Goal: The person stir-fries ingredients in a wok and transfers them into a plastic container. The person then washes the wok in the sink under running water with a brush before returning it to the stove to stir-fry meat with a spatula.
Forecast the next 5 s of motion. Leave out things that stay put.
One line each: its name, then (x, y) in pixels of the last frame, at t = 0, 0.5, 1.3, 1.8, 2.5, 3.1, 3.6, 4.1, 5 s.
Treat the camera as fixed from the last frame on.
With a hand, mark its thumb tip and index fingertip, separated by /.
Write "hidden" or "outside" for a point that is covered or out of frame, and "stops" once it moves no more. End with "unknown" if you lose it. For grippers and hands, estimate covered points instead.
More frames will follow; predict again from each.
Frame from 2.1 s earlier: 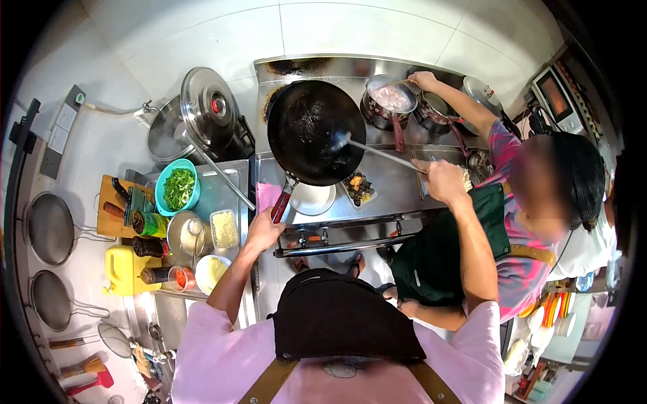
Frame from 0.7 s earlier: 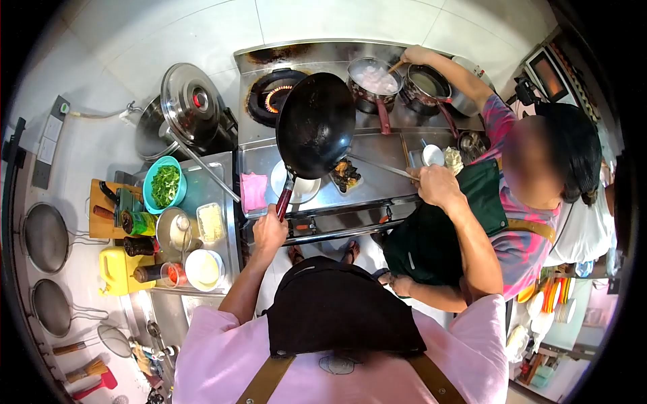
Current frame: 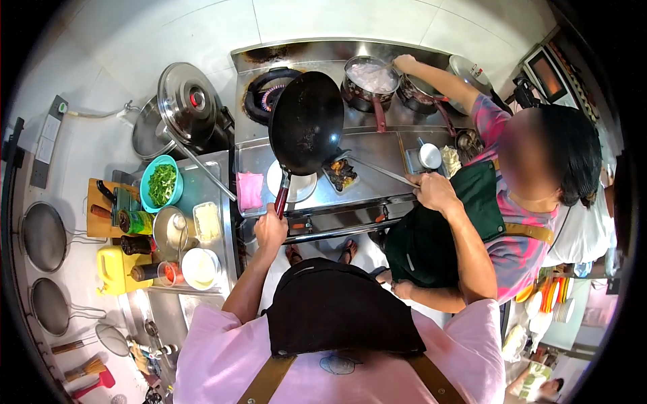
black wok with red handle: (306, 123) (294, 121) (264, 113) (266, 107) (272, 105) (275, 103) (266, 106) (239, 116) (130, 247)
long metal spatula: (378, 169) (377, 164) (358, 187) (353, 196) (360, 208) (372, 198) (360, 191) (362, 170) (168, 199)
left hand: (281, 218)/(273, 211) (279, 215)/(272, 210) (260, 215)/(255, 212) (262, 212)/(255, 209) (269, 210)/(263, 208) (270, 211)/(265, 210) (266, 214)/(260, 212) (250, 222)/(247, 220) (239, 330)/(233, 323)
right hand: (420, 192)/(410, 176) (413, 200)/(409, 186) (389, 240)/(384, 225) (382, 249)/(380, 233) (390, 258)/(390, 243) (396, 249)/(397, 235) (384, 237)/(384, 219) (378, 234)/(375, 221) (265, 220)/(245, 207)

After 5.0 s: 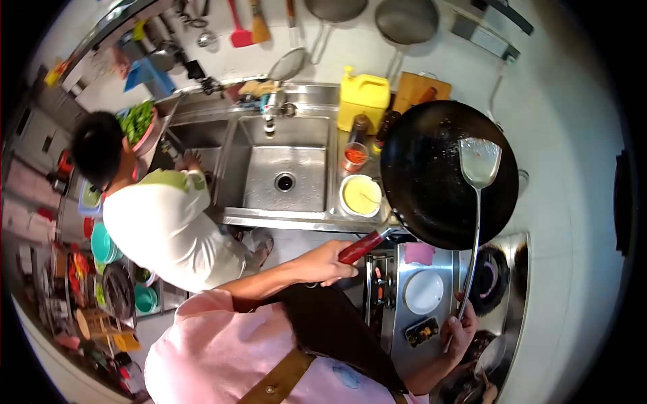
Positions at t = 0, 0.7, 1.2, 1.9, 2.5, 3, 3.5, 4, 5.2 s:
black wok with red handle: (448, 175) (266, 157) (277, 154) (268, 137) (291, 164) (281, 159) (282, 155) (286, 155) (283, 160)
long metal spatula: (477, 227) (283, 164) (278, 169) (274, 166) (298, 166) (283, 155) (292, 158) (269, 177) (261, 170)
left hand: (354, 274)/(358, 265) (256, 212)/(247, 217) (259, 197)/(257, 200) (271, 117)/(279, 114) (253, 204)/(250, 203) (243, 198)/(240, 197) (251, 199)/(246, 198) (266, 174)/(272, 178) (246, 187)/(244, 191)
right hand: (453, 316)/(458, 295) (303, 201)/(302, 196) (280, 180)/(281, 183) (278, 174)/(279, 178) (303, 174)/(303, 177) (302, 158)/(298, 158) (296, 167)/(297, 173) (276, 155)/(273, 158) outside

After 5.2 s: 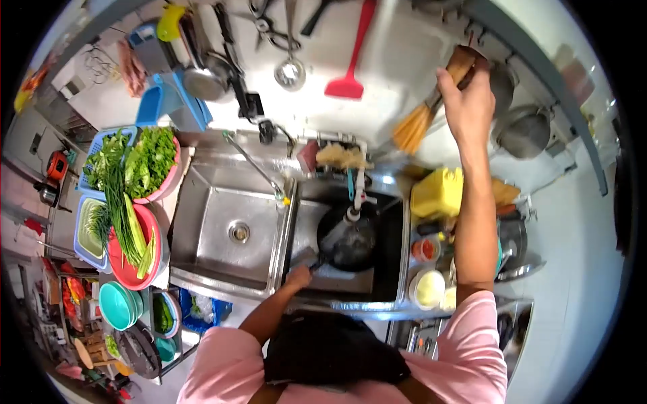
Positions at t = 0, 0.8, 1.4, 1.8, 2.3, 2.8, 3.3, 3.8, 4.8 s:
long metal spatula: (329, 252) (323, 270) (327, 268) (316, 275) (308, 255) (303, 256) (307, 257) (309, 251) (314, 262)
bamboo wok brush: (430, 106) (345, 260) (365, 248) (349, 267) (369, 245) (341, 261) (362, 243) (376, 240) (368, 252)
left hand: (312, 272)/(306, 273) (310, 290)/(306, 285) (306, 290)/(305, 296) (299, 294)/(295, 307) (290, 291)/(291, 305) (288, 291)/(288, 303) (292, 290)/(292, 301) (294, 286)/(294, 298) (298, 287)/(290, 294)
right hand: (446, 70)/(462, 57) (350, 274)/(352, 274) (365, 258)/(367, 262) (351, 283)/(353, 274) (365, 263)/(367, 264) (344, 263)/(347, 263) (359, 255)/(363, 256) (377, 258)/(381, 250) (361, 266)/(367, 260)

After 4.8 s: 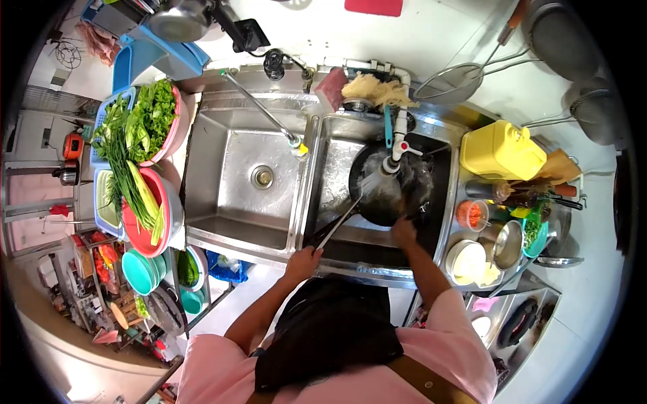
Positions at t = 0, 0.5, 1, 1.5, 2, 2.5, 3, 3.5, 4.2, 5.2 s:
black wok with red handle: (389, 183) (386, 186) (388, 187) (387, 185) (379, 219) (428, 282) (465, 342) (531, 331) stops
long metal spatula: (342, 220) (355, 207) (365, 200) (368, 204) (369, 240) (384, 293) (410, 352) (506, 339) (523, 335) (516, 336)
bamboo wok brush: (406, 205) (406, 188) (468, 1) outside outside outside outside outside hidden hidden
red tap handle: (409, 148) (409, 148) (409, 148) (409, 148) (396, 151) (437, 247) hidden hidden hidden hidden
left hand: (321, 250)/(312, 256) (332, 231)/(331, 224) (344, 241)/(341, 242) (356, 243)/(353, 250) (363, 259)/(363, 261) (356, 317)/(363, 319) (360, 396)/(360, 385) (456, 380)/(458, 373) (501, 349)/(499, 348) (473, 340)/(467, 341)
right hand: (397, 222)/(404, 214) (417, 202)/(424, 198) unknown

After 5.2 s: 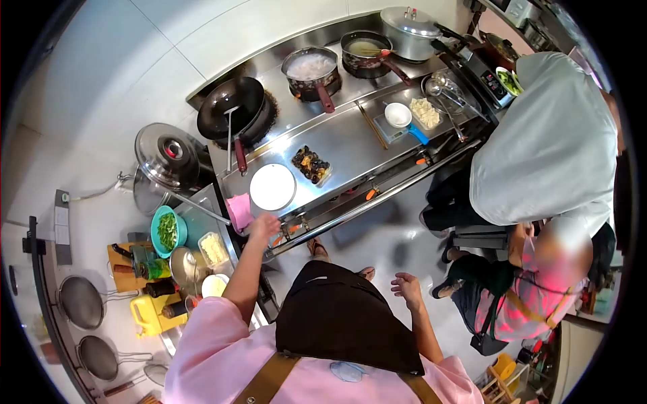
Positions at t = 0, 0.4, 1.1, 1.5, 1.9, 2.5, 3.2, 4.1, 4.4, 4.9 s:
long metal spatula: (229, 139) (229, 139) (229, 139) (229, 139) (229, 139) (229, 139) (229, 139) (229, 139) (227, 137) (296, 80)
round white plastic bowl: (272, 187) (272, 187) (263, 188) (267, 199) (299, 216) (273, 198) stops
left hand: (264, 210)/(269, 215) (272, 203)/(279, 207) (260, 206)/(263, 208) (262, 222)/(266, 226) (282, 232)/(284, 238) (270, 215)/(274, 217) (291, 223)/(292, 224) (213, 158)/(227, 162) (228, 161)/(232, 165) (248, 188)/(245, 179)
right hand: (399, 278)/(395, 274) (404, 283)/(402, 279) (363, 264)/(363, 261) (359, 271)/(360, 267) (361, 292)/(363, 287) (373, 297)/(375, 291) (367, 280)/(368, 276) (261, 191)/(264, 187) (225, 149)/(227, 157) (294, 99)/(297, 99)

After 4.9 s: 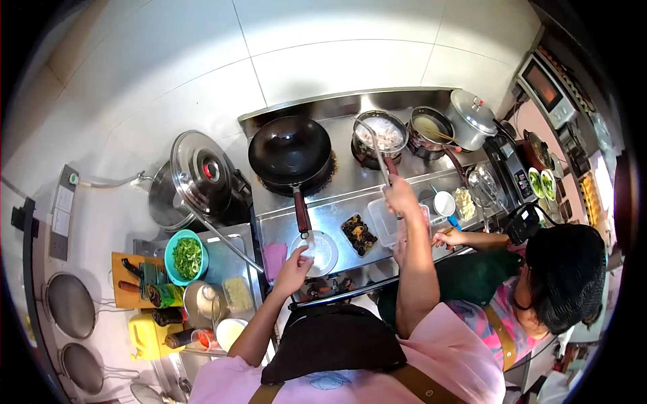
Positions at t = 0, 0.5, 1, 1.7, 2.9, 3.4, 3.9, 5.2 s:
long metal spatula: (379, 157) (389, 147) (387, 146) (394, 152) (408, 145) (390, 151) (393, 144) (396, 143)
left hand: (313, 260)/(308, 247) (306, 288)/(301, 277) (303, 285)/(299, 272) (306, 287)/(303, 275) (309, 294)/(306, 284) (309, 291)/(304, 281) (307, 293)/(303, 283) (303, 289)/(298, 280)
right hand: (386, 188)/(385, 186) (400, 170)/(401, 173) (399, 171)/(398, 172) (406, 174)/(408, 173) (435, 155)/(438, 155) (407, 170)/(407, 170) (403, 165)/(404, 165) (417, 156)/(418, 161)

